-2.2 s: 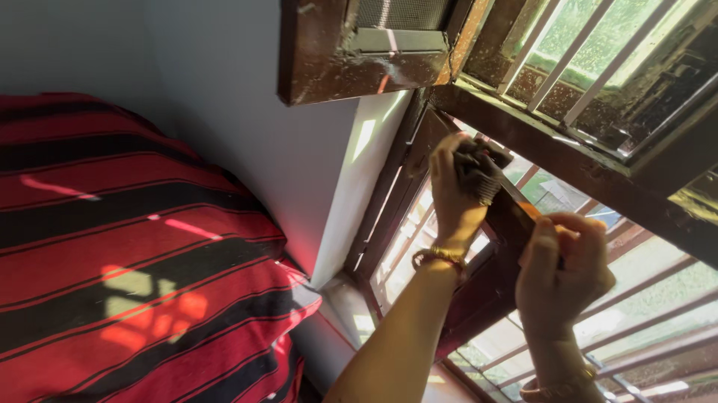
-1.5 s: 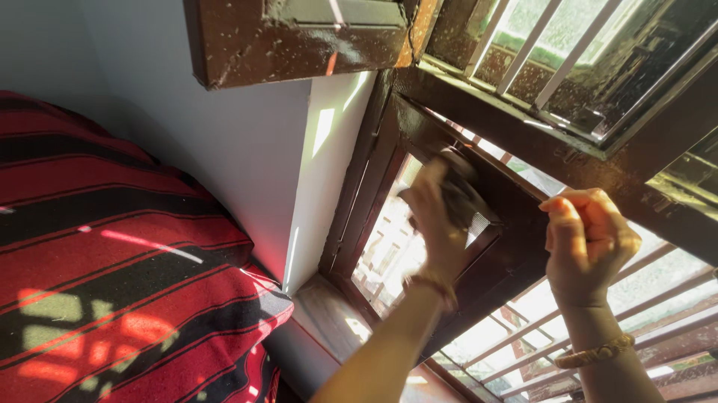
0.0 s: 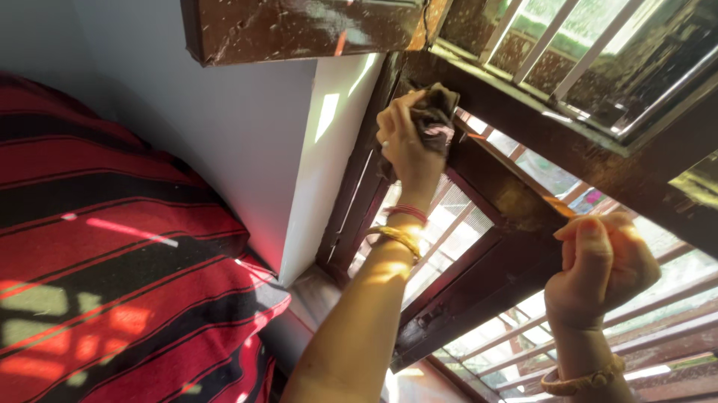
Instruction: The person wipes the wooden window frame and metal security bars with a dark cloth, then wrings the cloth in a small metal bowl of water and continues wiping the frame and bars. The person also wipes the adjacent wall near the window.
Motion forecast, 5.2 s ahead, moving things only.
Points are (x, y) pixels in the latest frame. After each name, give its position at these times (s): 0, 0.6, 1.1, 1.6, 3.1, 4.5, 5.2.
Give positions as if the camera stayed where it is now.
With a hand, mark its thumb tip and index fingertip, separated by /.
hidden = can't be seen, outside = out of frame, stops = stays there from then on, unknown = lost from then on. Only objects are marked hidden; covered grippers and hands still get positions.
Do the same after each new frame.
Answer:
dark cleaning cloth: (433, 119) (435, 163) (374, 264) (440, 225) (376, 349) (374, 283) (368, 284)
brown wooden window shutter with mesh panel: (440, 235) (439, 233) (428, 226) (424, 234) (421, 274) (415, 251) (413, 252)
left hand: (446, 130)/(431, 97) (448, 176)/(422, 147) (363, 254)/(366, 257) (446, 258)/(434, 227) (378, 330)/(370, 318) (380, 281)/(367, 276) (369, 286)/(361, 278)
right hand: (599, 219)/(565, 240) (627, 240)/(593, 253) (611, 243)/(588, 250) (604, 243)/(579, 251) (522, 312)/(540, 307) (449, 318)/(476, 299) (449, 323)/(475, 303)

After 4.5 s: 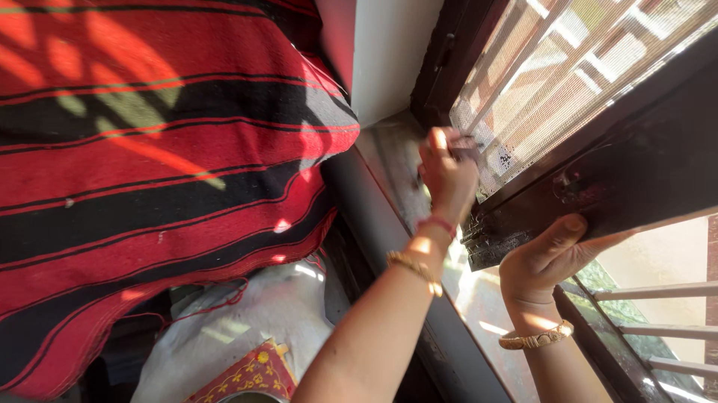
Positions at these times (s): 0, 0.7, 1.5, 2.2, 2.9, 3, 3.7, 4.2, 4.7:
dark cleaning cloth: (462, 148) (451, 150) (448, 102) (444, 61) (441, 67) (441, 78) (416, 141) (375, 236) (340, 298)
brown wooden window shutter with mesh panel: (561, 95) (554, 96) (616, 53) (596, 66) (575, 86) (575, 87) (556, 75) outside outside
left hand: (472, 148)/(455, 134) (453, 154)/(444, 137) outside (439, 84)/(425, 48) (435, 78)/(436, 50) (439, 93)/(433, 65) (425, 158)/(423, 144) (369, 220)/(377, 197) (307, 284)/(358, 191)
right hand: (577, 222)/(643, 215) (575, 228)/(639, 220) (566, 239)/(641, 217) (561, 233)/(619, 220) (567, 235)/(626, 224) (566, 236)/(629, 223) (542, 210)/(607, 215) (403, 202)/(449, 178) (351, 251)/(357, 190)

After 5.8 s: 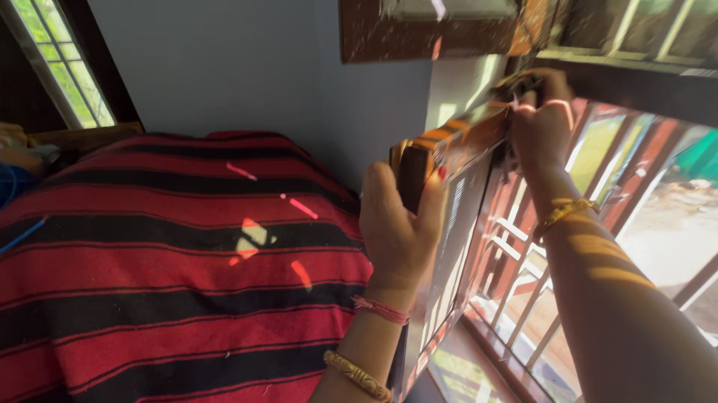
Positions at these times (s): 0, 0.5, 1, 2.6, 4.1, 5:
dark cleaning cloth: (521, 98) (505, 250) (451, 379) (450, 401) hidden hidden
brown wooden window shutter with mesh panel: (454, 235) (460, 235) (460, 257) (449, 266) (461, 307) (448, 307)
left hand: (437, 176)/(404, 179) (444, 167)/(405, 176) (440, 164)/(408, 165) (448, 222)/(428, 227) (456, 257)/(437, 264) (436, 241)/(423, 250)
right hand: (532, 99)/(536, 99) (482, 269)/(494, 266) (458, 368)/(453, 368) (458, 372)/(452, 352) unknown

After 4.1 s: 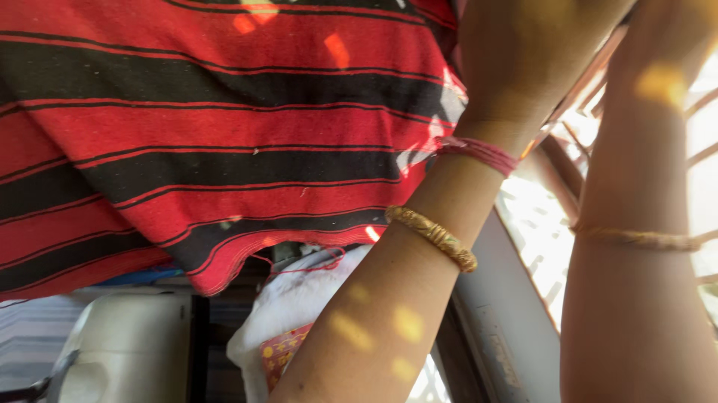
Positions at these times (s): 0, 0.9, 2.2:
brown wooden window shutter with mesh panel: (574, 92) (589, 86) outside
left hand: outside/(584, 4) outside outside

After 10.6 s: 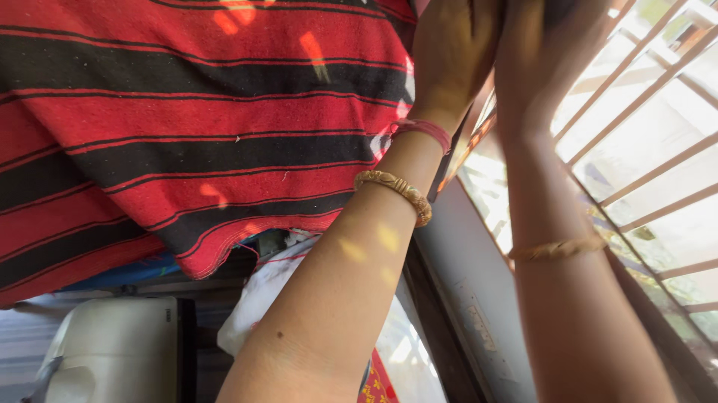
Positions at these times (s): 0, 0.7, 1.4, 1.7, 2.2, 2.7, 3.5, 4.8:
dark cleaning cloth: (558, 13) (471, 157) (498, 111) (480, 159) (526, 46) outside outside outside
brown wooden window shutter with mesh panel: (477, 114) (515, 11) (518, 12) (527, 23) outside outside outside hidden
left hand: outside/(489, 1) outside outside outside outside outside outside unknown
right hand: outside (454, 159)/(485, 139) (480, 109)/(506, 86) (474, 145)/(467, 144) (509, 47)/(536, 18) outside outside outside

